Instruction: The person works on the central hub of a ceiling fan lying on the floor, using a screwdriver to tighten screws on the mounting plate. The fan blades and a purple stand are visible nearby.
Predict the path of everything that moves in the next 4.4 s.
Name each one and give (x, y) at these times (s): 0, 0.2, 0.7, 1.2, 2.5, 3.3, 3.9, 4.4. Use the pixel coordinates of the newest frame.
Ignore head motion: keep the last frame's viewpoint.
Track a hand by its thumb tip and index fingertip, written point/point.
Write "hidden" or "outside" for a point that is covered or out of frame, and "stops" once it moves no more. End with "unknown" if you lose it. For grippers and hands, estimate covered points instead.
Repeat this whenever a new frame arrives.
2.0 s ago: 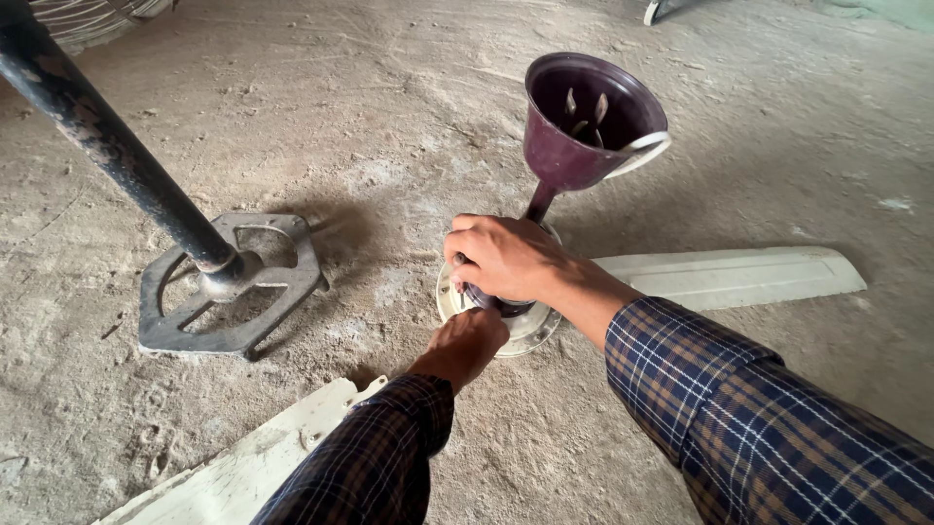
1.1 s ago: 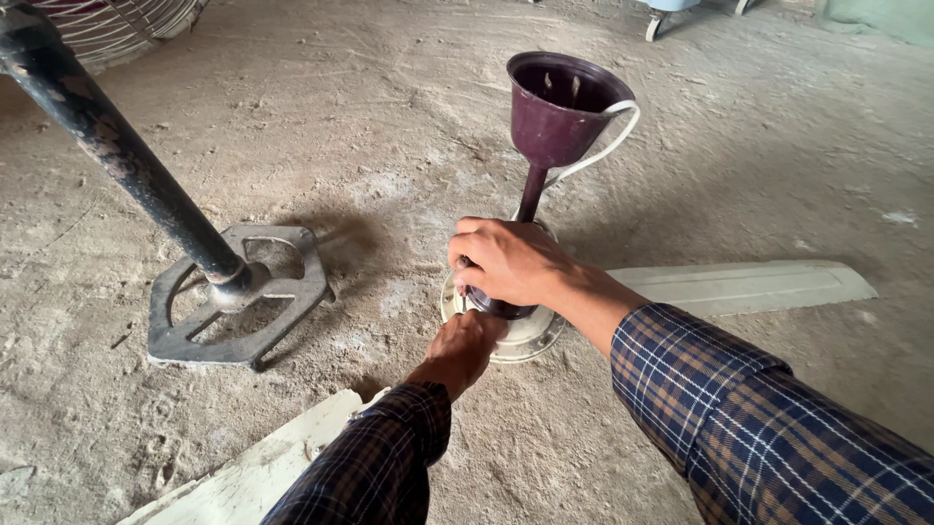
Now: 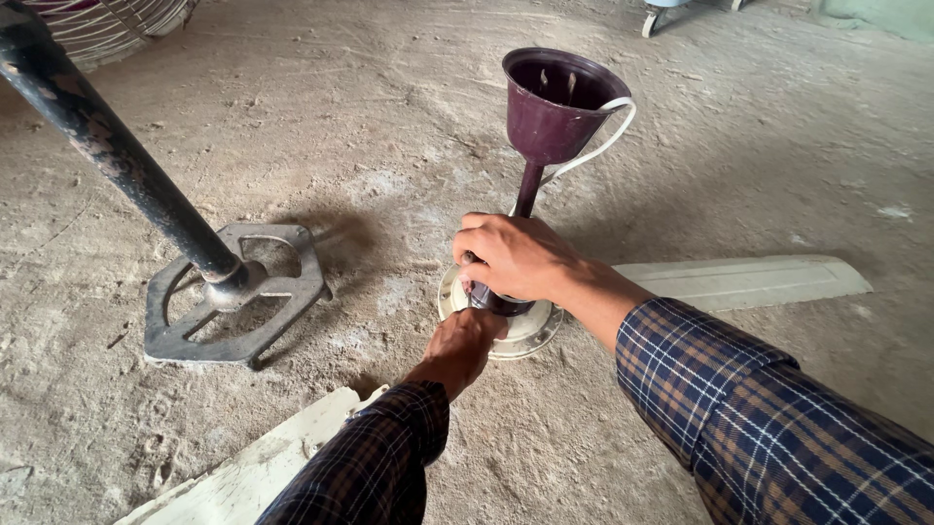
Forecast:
small screwdriver: (470, 281) (471, 282) (476, 283) (480, 282) (481, 303) stops
left hand: (495, 325)/(499, 338) (494, 338)/(493, 333) (498, 344)/(489, 327) (485, 341)/(498, 328) (507, 318)/(485, 311) (506, 320)/(485, 310) (506, 315)/(484, 300) (504, 310)/(456, 234)
right hand: (462, 276)/(472, 267) (463, 276)/(471, 267) (472, 276)/(477, 268) (473, 273)/(480, 268) (489, 293)/(482, 286) (485, 300)/(493, 288) (491, 295)/(494, 282) (516, 286)/(518, 292)

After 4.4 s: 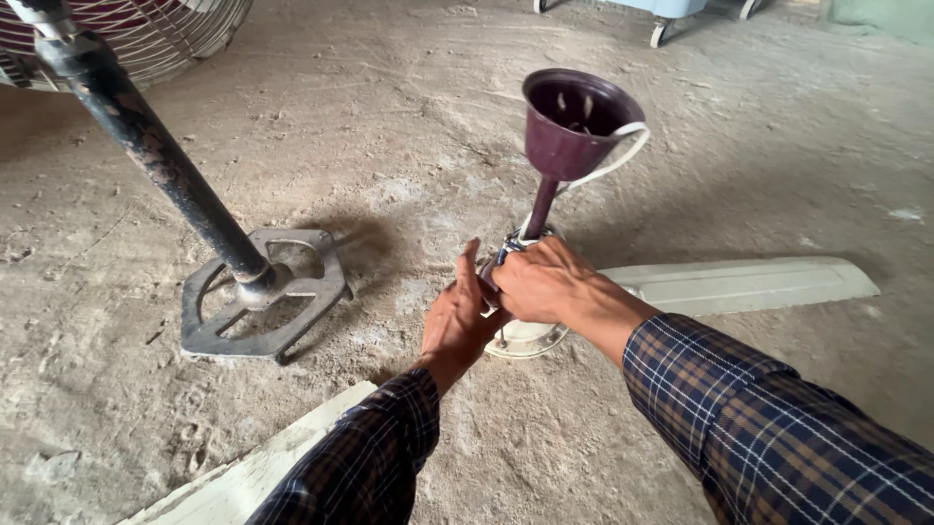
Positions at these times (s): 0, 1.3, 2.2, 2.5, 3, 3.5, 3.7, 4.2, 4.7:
left hand: (514, 309)/(468, 238) (521, 319)/(476, 232) (512, 311)/(470, 237) (514, 307)/(472, 227) (516, 316)/(476, 236) (513, 311)/(472, 234) (501, 308)/(474, 231) (507, 308)/(470, 231) (506, 310)/(489, 308)
right hand: (525, 286)/(527, 293) (517, 287)/(527, 299) (516, 297)/(521, 298) (517, 305)/(532, 304) (526, 296)/(529, 303) (525, 295)/(519, 295) (526, 300)/(534, 307) (516, 292)/(508, 289) (510, 292)/(523, 310)

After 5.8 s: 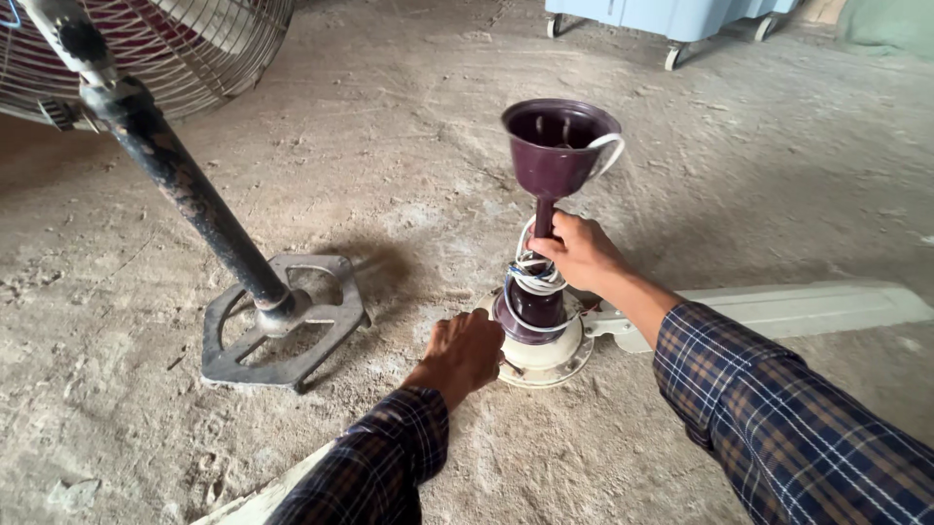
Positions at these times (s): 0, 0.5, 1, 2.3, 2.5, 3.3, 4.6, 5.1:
ceiling fan with purple downrod and canopy: (539, 268) (537, 272) (530, 274) (524, 288) (524, 290) (522, 293) (517, 297) (520, 288)
left hand: (500, 355)/(488, 345) (498, 351)/(488, 346) (517, 358)/(500, 351) (524, 368)/(509, 343) (526, 362)/(509, 356) (499, 371)/(504, 360) (520, 365)/(514, 356) (488, 367)/(511, 335)
right hand: (531, 244)/(533, 235) (529, 250)/(533, 240) (513, 247)/(530, 236) (498, 268)/(521, 263) (491, 269)/(520, 263) (498, 276)/(527, 269) stops

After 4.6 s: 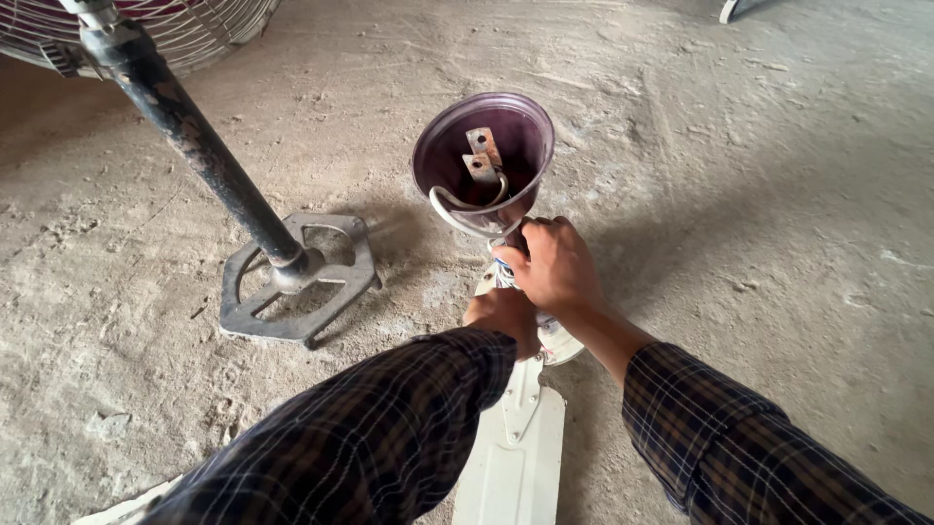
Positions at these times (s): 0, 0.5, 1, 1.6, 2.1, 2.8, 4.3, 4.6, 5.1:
ceiling fan with purple downrod and canopy: (517, 271) (520, 263) (521, 267) (521, 266) (523, 266) (528, 259) stops
left hand: (519, 340)/(514, 330) (485, 341)/(512, 309) (502, 336)/(470, 351) (512, 351)/(517, 322) (532, 322)/(522, 316) (536, 334)/(496, 330) (516, 310)/(510, 300) (517, 319)/(509, 295) (511, 302)/(501, 300)
right hand: (496, 249)/(531, 248) (496, 245)/(526, 247) (496, 246)/(526, 242) (497, 246)/(530, 240) (499, 244)/(530, 244) (529, 271)/(542, 276) (515, 313)/(511, 314) (512, 317)/(516, 306) (499, 336)/(515, 324)

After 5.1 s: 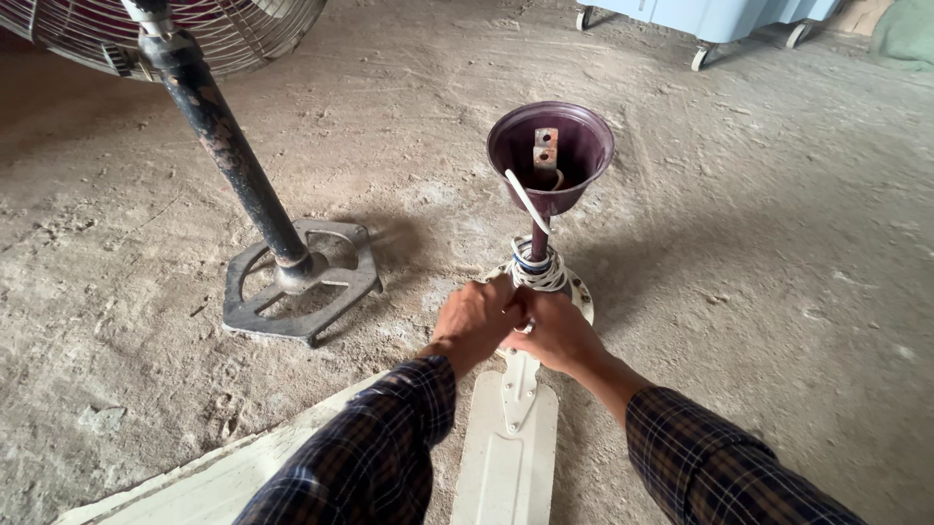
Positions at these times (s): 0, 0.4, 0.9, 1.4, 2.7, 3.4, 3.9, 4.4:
small screwdriver: hidden (519, 314) (516, 315) (509, 296) (502, 294) (505, 296) hidden hidden
left hand: (517, 302)/(507, 301) (519, 312)/(511, 305) (518, 306)/(511, 296) (484, 350)/(500, 345) (502, 345)/(500, 333) (541, 362)/(521, 338) (545, 365)/(537, 348) (563, 367)/(549, 346)
right hand: (503, 335)/(517, 325) (511, 330)/(514, 318) (515, 323)/(516, 318) (514, 292)/(506, 270) (507, 297)/(500, 281) (510, 301)/(503, 288) (528, 304)/(519, 293) (529, 302)/(519, 286)

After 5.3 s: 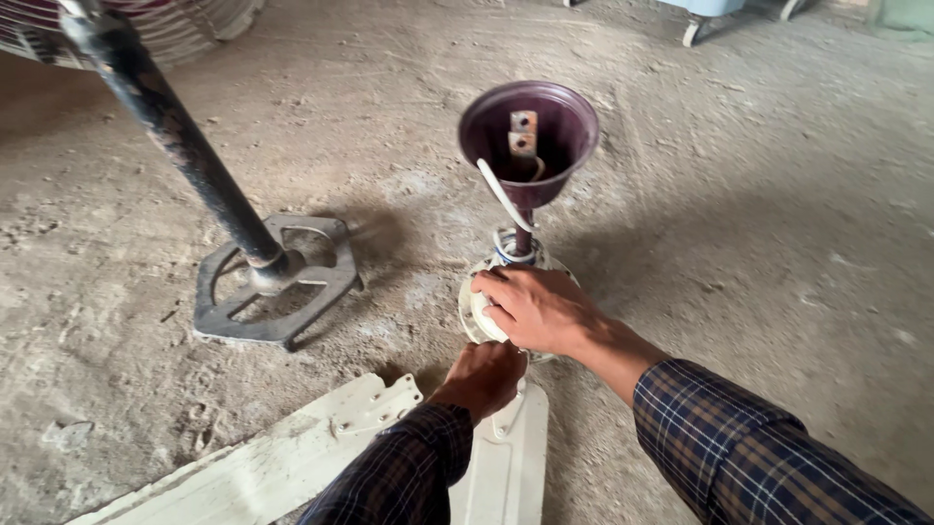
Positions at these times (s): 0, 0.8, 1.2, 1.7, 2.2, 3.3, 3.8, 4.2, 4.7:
small screwdriver: hidden (407, 294) (423, 285) (459, 297) (498, 318) (513, 331) (513, 334) (515, 337) (518, 343)
left hand: (508, 377)/(507, 371) (371, 348)/(375, 347) (390, 354)/(396, 354) (467, 355)/(469, 357) (470, 349)/(468, 349) (520, 339)/(512, 337) (521, 342)/(512, 338) (532, 350)/(521, 335) (534, 346)/(516, 340)
right hand: (491, 305)/(481, 292) (403, 297)/(391, 281) (418, 288)/(407, 271) (458, 299)/(448, 286) (489, 307)/(478, 299) (510, 327)/(509, 326) (511, 326)/(509, 327) (518, 312)/(526, 332) (548, 337)/(540, 339)

